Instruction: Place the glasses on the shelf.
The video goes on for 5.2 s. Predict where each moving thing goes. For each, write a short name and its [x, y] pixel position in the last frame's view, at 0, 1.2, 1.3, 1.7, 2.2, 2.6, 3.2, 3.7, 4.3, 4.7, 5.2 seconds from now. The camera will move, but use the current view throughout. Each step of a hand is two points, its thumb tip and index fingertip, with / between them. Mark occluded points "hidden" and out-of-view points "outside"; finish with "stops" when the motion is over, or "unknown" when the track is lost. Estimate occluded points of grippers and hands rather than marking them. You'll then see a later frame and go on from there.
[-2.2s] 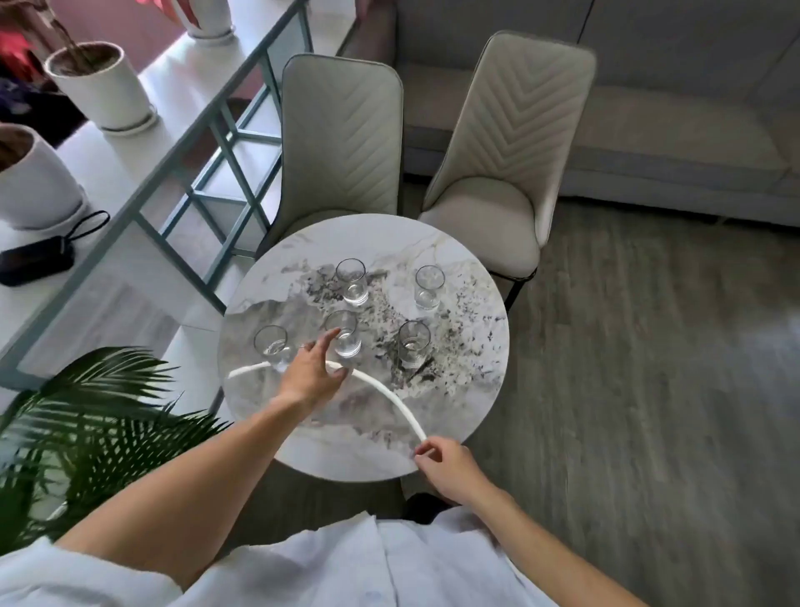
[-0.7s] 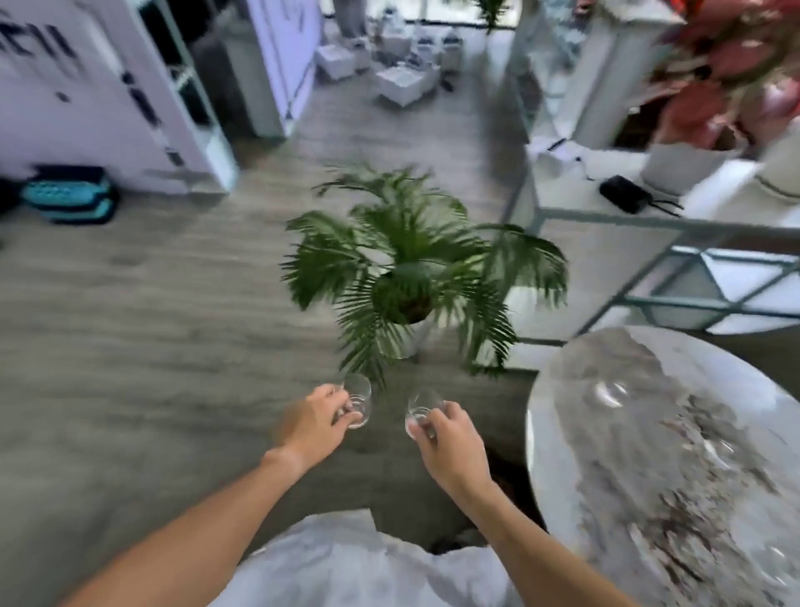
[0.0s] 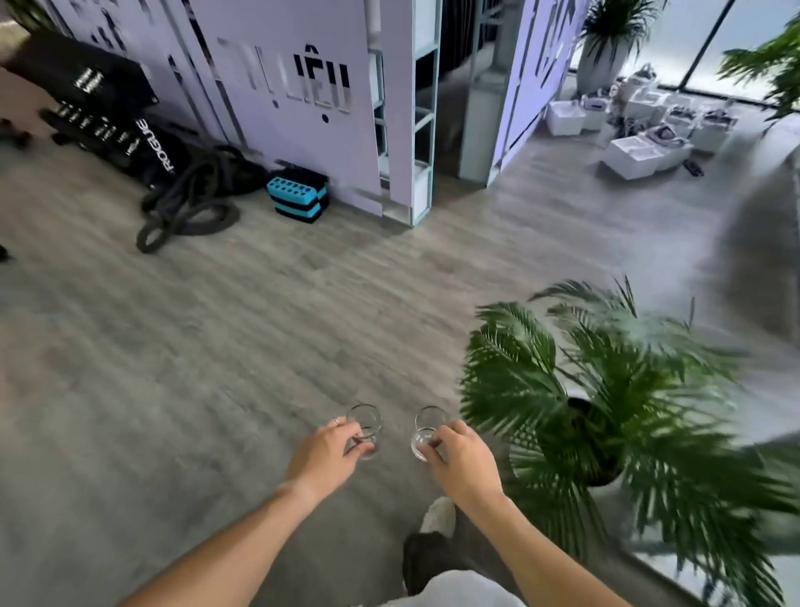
clear drinking glass: [364, 429] [498, 120] [502, 110] [498, 75] [479, 42] [457, 29] [435, 32] [430, 1] outside outside outside
clear drinking glass: [429, 432] [525, 138] [527, 128] [521, 83] [495, 49] [476, 36] [453, 32] [440, 13] outside outside outside
left hand: [371, 444]/[359, 444] [497, 133]/[489, 135] [503, 121]/[494, 123] [499, 86]/[493, 89] [480, 55]/[476, 57] [458, 38]/[455, 45] [435, 42]/[432, 46] [430, 14]/[428, 14] outside outside outside
right hand: [421, 443]/[430, 449] [519, 140]/[524, 145] [522, 125]/[527, 131] [517, 82]/[521, 87] [493, 50]/[496, 54] [475, 35]/[476, 40] [453, 32]/[453, 34] [439, 9]/[441, 14] outside outside outside

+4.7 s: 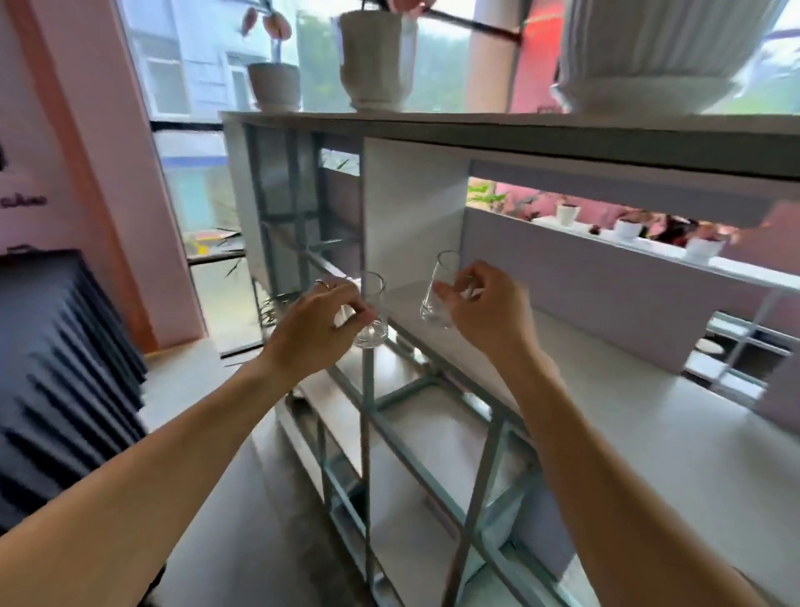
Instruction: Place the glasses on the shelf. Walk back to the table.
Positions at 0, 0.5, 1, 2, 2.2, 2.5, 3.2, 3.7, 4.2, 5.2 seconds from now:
clear drinking glass: [366, 309] [414, 264] [425, 259] [429, 252] [431, 249] [438, 248] [405, 281] hidden hidden hidden
clear drinking glass: [445, 289] [472, 281] [463, 270] [461, 258] [460, 256] [461, 257] [461, 257] hidden hidden hidden
left hand: [376, 313]/[365, 315] [424, 274]/[415, 275] [434, 272]/[423, 274] [440, 275]/[416, 263] [442, 271]/[420, 262] [447, 269]/[428, 262] [310, 430]/[297, 431] outside outside outside
right hand: [441, 283]/[459, 294] [460, 274]/[475, 279] [453, 261]/[467, 259] [472, 271]/[466, 266] [474, 271]/[470, 265] [480, 279]/[476, 271] [320, 419]/[324, 414] outside outside outside

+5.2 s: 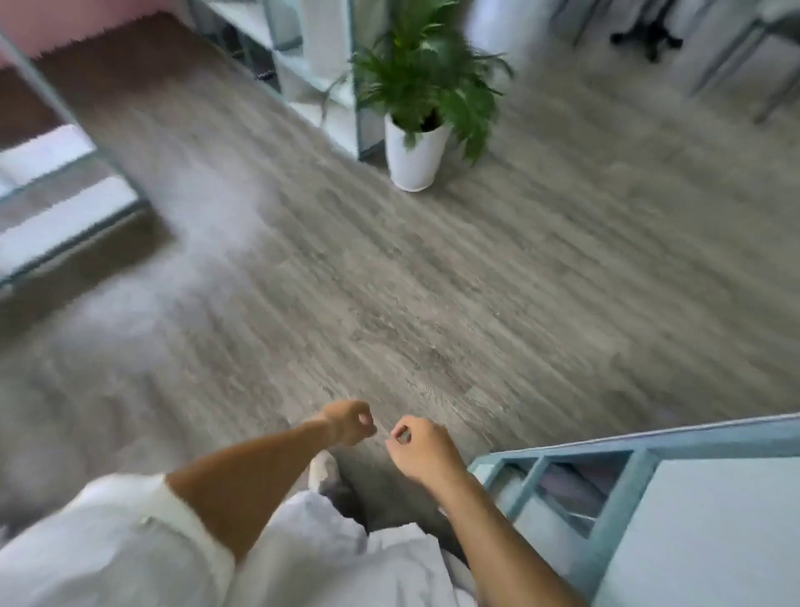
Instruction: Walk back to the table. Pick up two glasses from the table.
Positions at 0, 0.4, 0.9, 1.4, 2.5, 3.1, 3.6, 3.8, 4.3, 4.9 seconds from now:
left hand: [372, 427]/[369, 426] [384, 312]/[381, 311] [487, 165]/[484, 165] [566, 80]/[565, 76] outside outside outside outside outside outside
right hand: [395, 434]/[395, 436] [430, 309]/[425, 315] [522, 168]/[518, 171] [595, 79]/[591, 86] outside outside outside outside outside outside

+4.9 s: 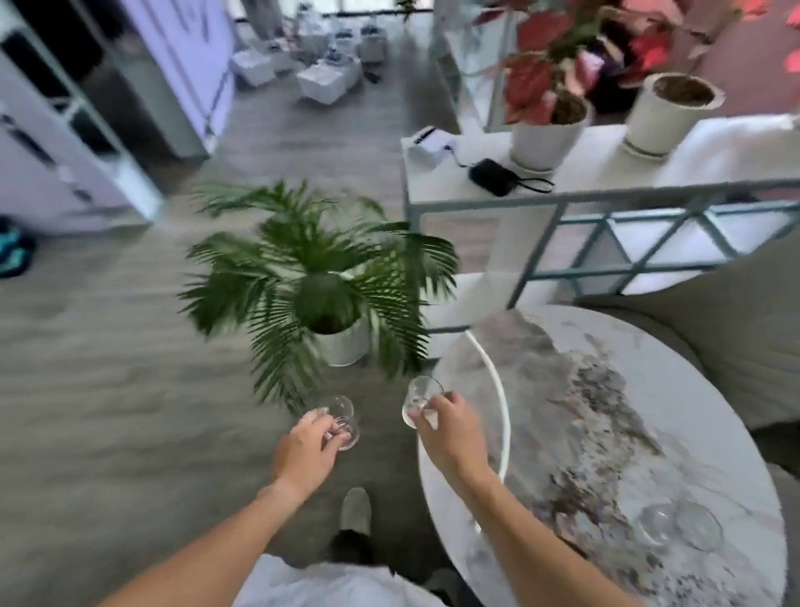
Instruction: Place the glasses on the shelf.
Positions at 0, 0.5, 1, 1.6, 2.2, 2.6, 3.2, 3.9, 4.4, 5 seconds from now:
clear drinking glass: [340, 423] [116, 492] outside [15, 224] [82, 104] [104, 64] [89, 32] [40, 23] [29, 23] outside
clear drinking glass: [422, 402] [212, 454] [92, 388] [87, 213] [127, 114] [142, 68] [115, 37] [64, 22] [45, 20] outside
left hand: [347, 435]/[337, 441] [110, 493]/[105, 505] outside [20, 223]/[11, 229] [81, 101]/[74, 103] [108, 62]/[99, 61] [91, 28]/[86, 28] [43, 16]/[43, 22] [31, 17]/[28, 24] outside
right hand: [413, 407]/[422, 416] [173, 463]/[194, 467] [51, 394]/[78, 394] [61, 204]/[79, 210] [105, 101]/[116, 108] [127, 55]/[136, 61] [102, 27]/[111, 29] [52, 10]/[61, 16] [30, 6]/[38, 12] outside

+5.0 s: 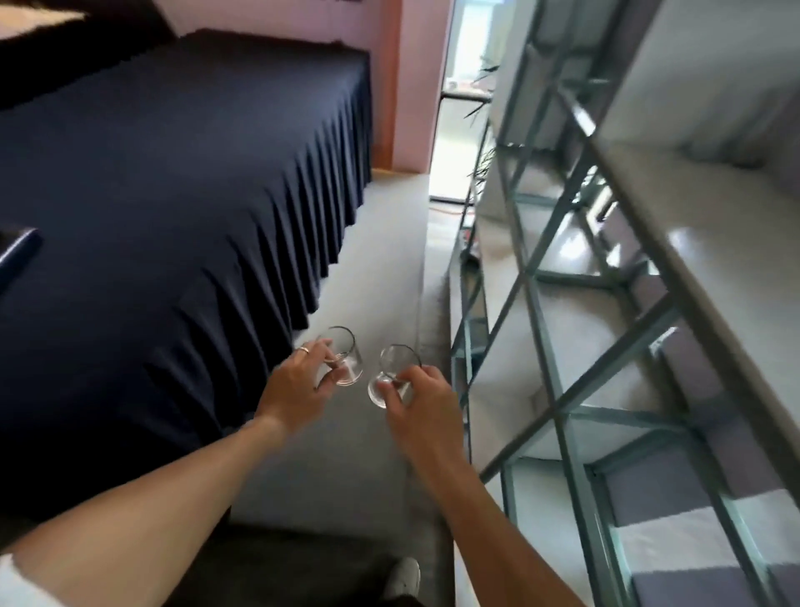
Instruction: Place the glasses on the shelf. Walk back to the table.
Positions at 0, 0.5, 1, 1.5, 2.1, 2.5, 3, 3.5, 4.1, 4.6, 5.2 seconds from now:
clear drinking glass: [341, 355] [474, 128] [668, 121] [718, 143] [730, 148] [733, 144] [742, 143] [752, 142] [743, 149] [743, 149] hidden
clear drinking glass: [395, 374] [544, 133] [776, 167] outside outside outside outside outside outside outside hidden
left hand: [345, 368]/[332, 362] [486, 132]/[473, 125] [676, 120]/[663, 105] [743, 130]/[727, 122] [758, 134]/[743, 119] [734, 162]/[709, 120] [731, 160]/[708, 152] [728, 155]/[710, 151] [469, 218]/[460, 215] [410, 460]/[405, 454] outside
right hand: [382, 378]/[392, 384] [542, 116]/[556, 124] [773, 138]/[784, 152] outside [799, 157]/outside outside outside [791, 165]/[790, 161] [501, 205]/[509, 201] [406, 526]/[416, 523] outside

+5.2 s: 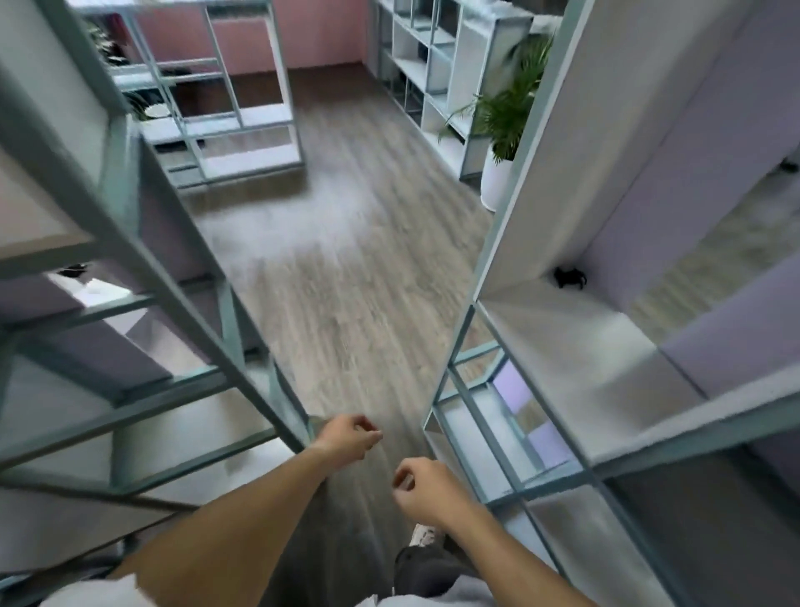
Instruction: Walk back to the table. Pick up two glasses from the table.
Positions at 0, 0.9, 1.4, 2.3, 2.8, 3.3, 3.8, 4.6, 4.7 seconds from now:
left hand: [381, 434]/[375, 439] [403, 247]/[399, 254] [419, 194]/[417, 197] [575, 143]/[574, 142] [645, 113]/[642, 110] [652, 85]/[652, 84] [634, 53]/[631, 56] [598, 22]/[600, 19] [593, 20]/[592, 21]
right hand: [397, 492]/[391, 491] [391, 268]/[392, 272] [434, 197]/[429, 200] [590, 147]/[587, 150] [666, 108]/[662, 111] [676, 78]/[676, 78] [651, 43]/[649, 45] [606, 14]/[602, 17] [600, 10]/[596, 12]

